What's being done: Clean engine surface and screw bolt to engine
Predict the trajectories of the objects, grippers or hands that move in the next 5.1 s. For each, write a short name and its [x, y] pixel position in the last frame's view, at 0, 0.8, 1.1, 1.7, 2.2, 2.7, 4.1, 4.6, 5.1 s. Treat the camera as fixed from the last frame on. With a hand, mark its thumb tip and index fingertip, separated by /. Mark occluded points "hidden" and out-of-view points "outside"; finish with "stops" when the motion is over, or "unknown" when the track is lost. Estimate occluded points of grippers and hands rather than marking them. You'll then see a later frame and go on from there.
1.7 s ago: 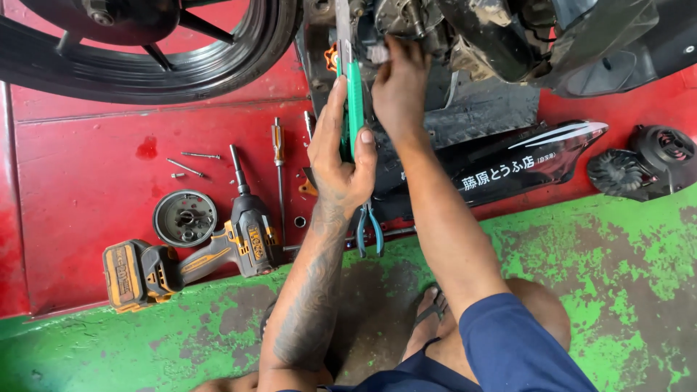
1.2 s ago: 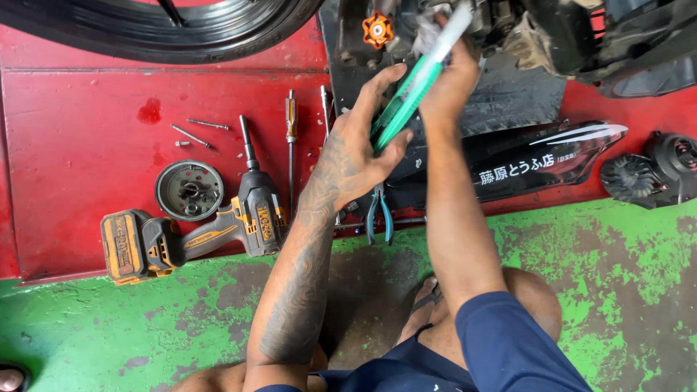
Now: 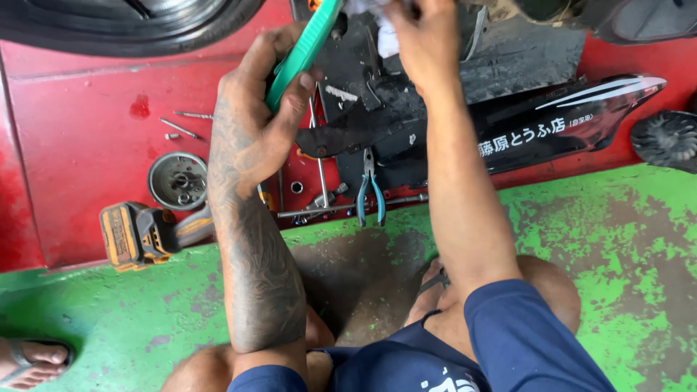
green utility knife: [308, 46] [335, 51] [336, 53] [384, 59] [338, 56] [299, 64] [151, 112] [224, 97] [224, 97]
white wiping cloth: [379, 20] [383, 5] [427, 7] [417, 8] [403, 13] [428, 6] [367, 69] [368, 168] [344, 182]
left hand: [304, 78]/[310, 43] [321, 79]/[328, 45] [319, 79]/[327, 48] [328, 75]/[332, 38] [310, 78]/[318, 41] [317, 83]/[328, 42] [223, 115]/[218, 96] unknown
right hand: outside [386, 24]/outside [430, 29]/outside [422, 27]/outside [410, 26]/outside [428, 29]/outside [389, 72]/[382, 52] [390, 172]/[372, 154] [354, 183]/[361, 167]

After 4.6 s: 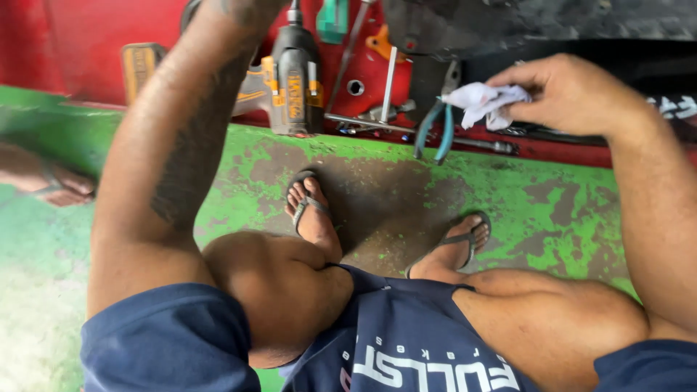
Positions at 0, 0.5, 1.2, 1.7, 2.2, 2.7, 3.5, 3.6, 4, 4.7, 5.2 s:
white wiping cloth: [485, 103] [441, 109] [443, 85] stops
right hand: [503, 115]/[488, 85] [449, 115]/[461, 98] [543, 86]/[535, 44] [663, 41]/[666, 26] outside outside outside outside outside outside [681, 51]/[681, 42]

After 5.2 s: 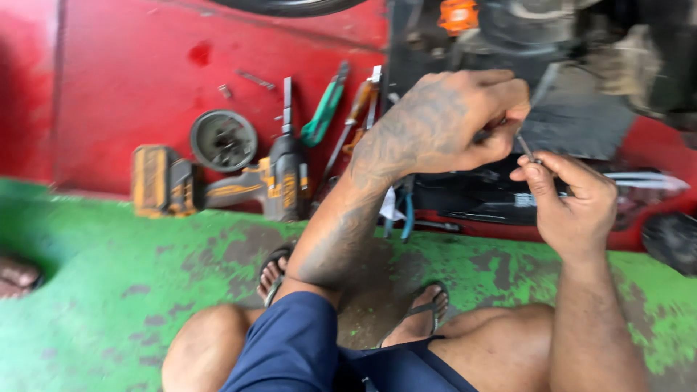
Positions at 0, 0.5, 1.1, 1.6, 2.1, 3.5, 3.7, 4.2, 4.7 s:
long steel bolt: [525, 147] [301, 109] [261, 87] [265, 98] hidden hidden hidden hidden hidden
long steel bolt: [256, 79] [256, 79] [243, 33] [501, 92] [563, 45] [555, 48] [556, 44] [572, 43] [577, 44]
left hand: [495, 128]/[497, 126] [233, 73]/[258, 59] [226, 44]/[231, 42] [506, 93]/[505, 90] [559, 54]/[571, 57] [559, 24]/[558, 42] [560, 24]/[558, 39] [565, 34]/[560, 53] [570, 39]/[576, 47]
right hand: [525, 162]/[524, 156] [323, 111]/[332, 111] [271, 93]/[288, 78] [511, 126]/[518, 107] [555, 82]/[550, 83] [570, 59]/[534, 89] [553, 58]/[539, 79] [561, 57]/[543, 81] [569, 56]/[544, 89]

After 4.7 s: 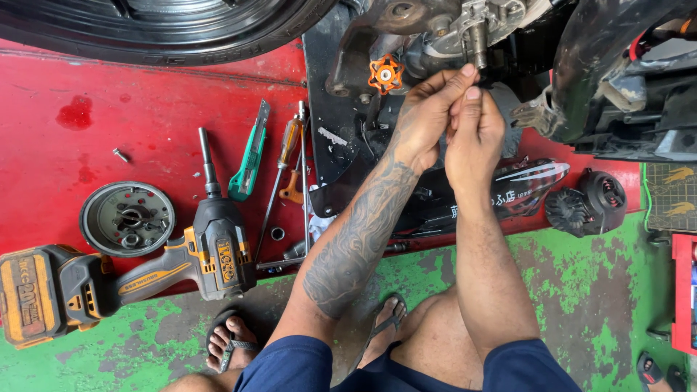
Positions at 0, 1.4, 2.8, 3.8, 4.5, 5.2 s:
long steel bolt: [475, 76] [470, 65] [468, 64] [469, 69] [470, 66] [476, 76]
left hand: [469, 73]/[475, 80] [468, 68]/[475, 73] [463, 72]/[473, 72] [445, 79]/[463, 70] [444, 141]/[442, 91] [373, 208]/[359, 176]
right hand: [471, 91]/[455, 120] [472, 90]/[466, 103] [477, 82]/[456, 113] [470, 90]/[457, 105] [467, 90]/[459, 111] [475, 92]/[457, 95]

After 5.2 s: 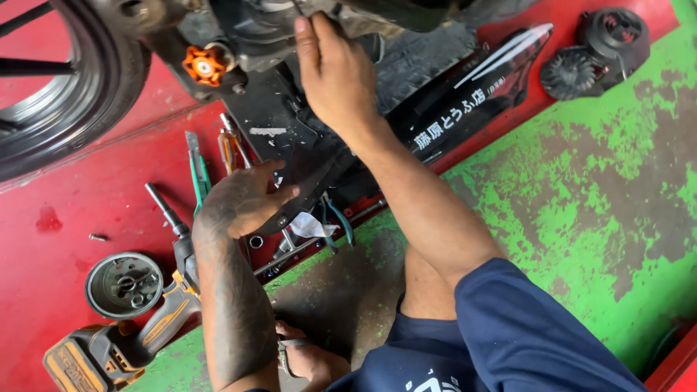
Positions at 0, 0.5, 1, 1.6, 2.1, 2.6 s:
long steel bolt: [298, 10] hidden hidden [297, 8] outside outside
black rubber mat: [310, 136] [314, 151] [318, 148] [313, 137] [297, 134] [292, 139]
left hand: [297, 188]/[281, 161] [293, 182]/[303, 159] [289, 148]/[299, 143] [270, 154]/[281, 140] [327, 168]/[282, 101] [344, 136]/[305, 106]
right hand: [302, 29]/[300, 39] [308, 23]/[312, 67] unknown

